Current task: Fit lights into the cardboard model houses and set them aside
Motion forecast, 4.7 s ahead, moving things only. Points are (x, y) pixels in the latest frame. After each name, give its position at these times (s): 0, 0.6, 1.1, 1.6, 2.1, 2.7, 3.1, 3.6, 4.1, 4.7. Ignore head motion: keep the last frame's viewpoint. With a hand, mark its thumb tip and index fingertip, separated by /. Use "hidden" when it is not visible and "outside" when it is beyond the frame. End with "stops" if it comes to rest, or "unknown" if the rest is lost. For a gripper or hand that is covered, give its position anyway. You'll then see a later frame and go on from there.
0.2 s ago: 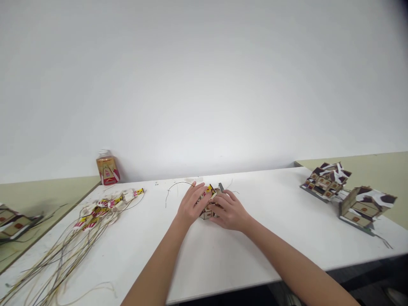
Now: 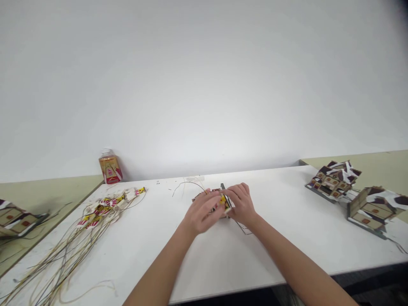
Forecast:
striped awning light piece with wires: (224, 201) (263, 253) (269, 262) (268, 257) (264, 251) (263, 250) (262, 249) (230, 210) (189, 182) (192, 182)
left hand: (221, 209)/(224, 208) (257, 253)/(259, 257) (263, 263)/(264, 267) (261, 259)/(264, 261) (262, 258)/(262, 255) (260, 255)/(261, 253) (261, 256)/(261, 253) (227, 217)/(229, 211) (193, 182)/(190, 181) (196, 182)/(192, 181)
right hand: (224, 199)/(221, 194) (225, 193)/(223, 194) (228, 186)/(225, 185) (222, 203)/(218, 195) (218, 213)/(220, 199) (217, 214)/(221, 201) (215, 220)/(214, 199) (230, 200)/(228, 186) (227, 200)/(229, 193) (228, 198)/(228, 196)

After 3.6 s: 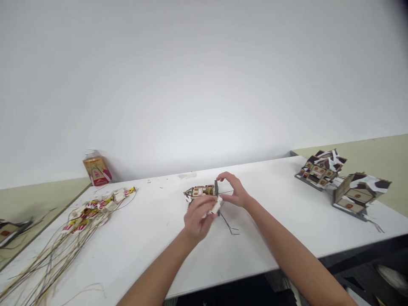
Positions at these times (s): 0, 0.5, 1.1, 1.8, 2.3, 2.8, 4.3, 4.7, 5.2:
cardboard model house with snowy roof: (202, 196) (204, 200) (204, 199) (207, 200) stops
striped awning light piece with wires: (216, 206) (178, 180) (181, 180) (200, 186) (203, 187) (209, 189) stops
left hand: (213, 213)/(215, 207) (179, 180)/(178, 179) (183, 180)/(181, 179) (202, 190)/(201, 188) (204, 192)/(205, 189) (207, 195)/(210, 191) (205, 194)/(208, 186) stops
right hand: (218, 195)/(217, 182) (218, 195)/(220, 188) (219, 193)/(219, 191) (228, 179)/(228, 183) (245, 166)/(255, 180) (267, 160)/(270, 175) (213, 190)/(213, 186) stops

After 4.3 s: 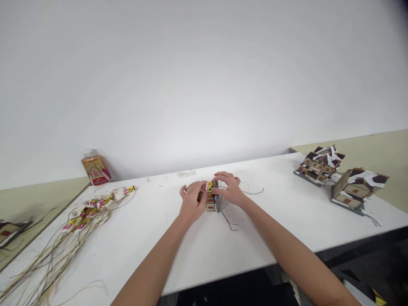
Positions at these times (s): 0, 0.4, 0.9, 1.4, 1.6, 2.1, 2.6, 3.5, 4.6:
cardboard model house with snowy roof: (209, 196) (209, 196) (209, 196) (210, 197) (210, 197) (210, 197) (209, 196) (204, 196) (202, 189)
striped awning light piece with wires: (208, 186) (208, 185) (208, 186) (209, 187) (209, 186) (209, 187) (209, 187) (205, 194) (206, 196)
left hand: (204, 191)/(208, 184) (204, 190)/(208, 183) (204, 190)/(208, 186) (203, 192)/(209, 189) (204, 192)/(209, 190) (203, 193)/(209, 189) (214, 201)/(206, 178) (211, 202)/(208, 183) (197, 202)/(193, 179)
right hand: (212, 188)/(212, 184) (212, 187)/(211, 183) (211, 187)/(211, 184) (210, 200)/(214, 192) (207, 202)/(213, 193) (209, 207)/(210, 192) (208, 207)/(206, 191) (206, 206)/(206, 198) (214, 204)/(211, 186)

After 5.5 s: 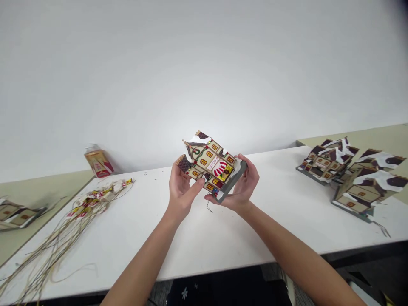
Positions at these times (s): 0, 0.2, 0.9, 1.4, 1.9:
cardboard model house with snowy roof: (210, 167) (214, 162) (207, 166) (181, 161) (181, 170)
striped awning light piece with wires: (221, 170) (225, 166) (218, 171) (202, 172) (184, 174)
left hand: (204, 181)/(191, 157) (209, 178)/(198, 154) (220, 181)/(201, 161) (200, 179)/(171, 157) (182, 181)/(179, 163)
right hand: (206, 200)/(248, 162) (209, 195)/(252, 158) (203, 195)/(245, 163) (205, 200)/(213, 150) (181, 180)/(186, 163)

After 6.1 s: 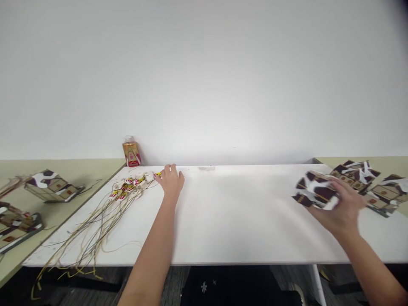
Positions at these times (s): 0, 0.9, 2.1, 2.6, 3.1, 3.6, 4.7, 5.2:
cardboard model house with snowy roof: (317, 191) (218, 185) (221, 181) (222, 182) (224, 183) stops
striped awning light piece with wires: hidden (143, 183) (243, 183) (255, 196) (251, 195) (212, 162) (211, 167) (212, 167)
left hand: (180, 173)/(177, 166) (159, 182)/(152, 180) (233, 201)/(247, 199) (243, 212)/(256, 207) (243, 208)/(254, 209) (219, 179)/(220, 167) (210, 173)/(212, 170) (210, 174)/(213, 171)
right hand: (291, 196)/(312, 174) (221, 194)/(217, 169) (221, 184)/(220, 177) (206, 191)/(216, 183) unknown

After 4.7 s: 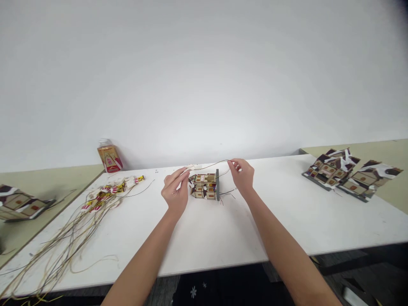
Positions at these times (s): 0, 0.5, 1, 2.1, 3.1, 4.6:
striped awning light piece with wires: (190, 168) (191, 169) (191, 169) (188, 169) (209, 176) (210, 176)
left hand: (188, 175)/(189, 173) (189, 176)/(191, 173) (188, 175)/(190, 172) (185, 173)/(186, 169) (209, 185)/(214, 180) (208, 187)/(210, 175)
right hand: (230, 162)/(230, 163) (225, 164)/(224, 165) (217, 176)/(215, 174) (221, 178)/(223, 175) (231, 159)/(236, 167) (214, 176)/(216, 181)

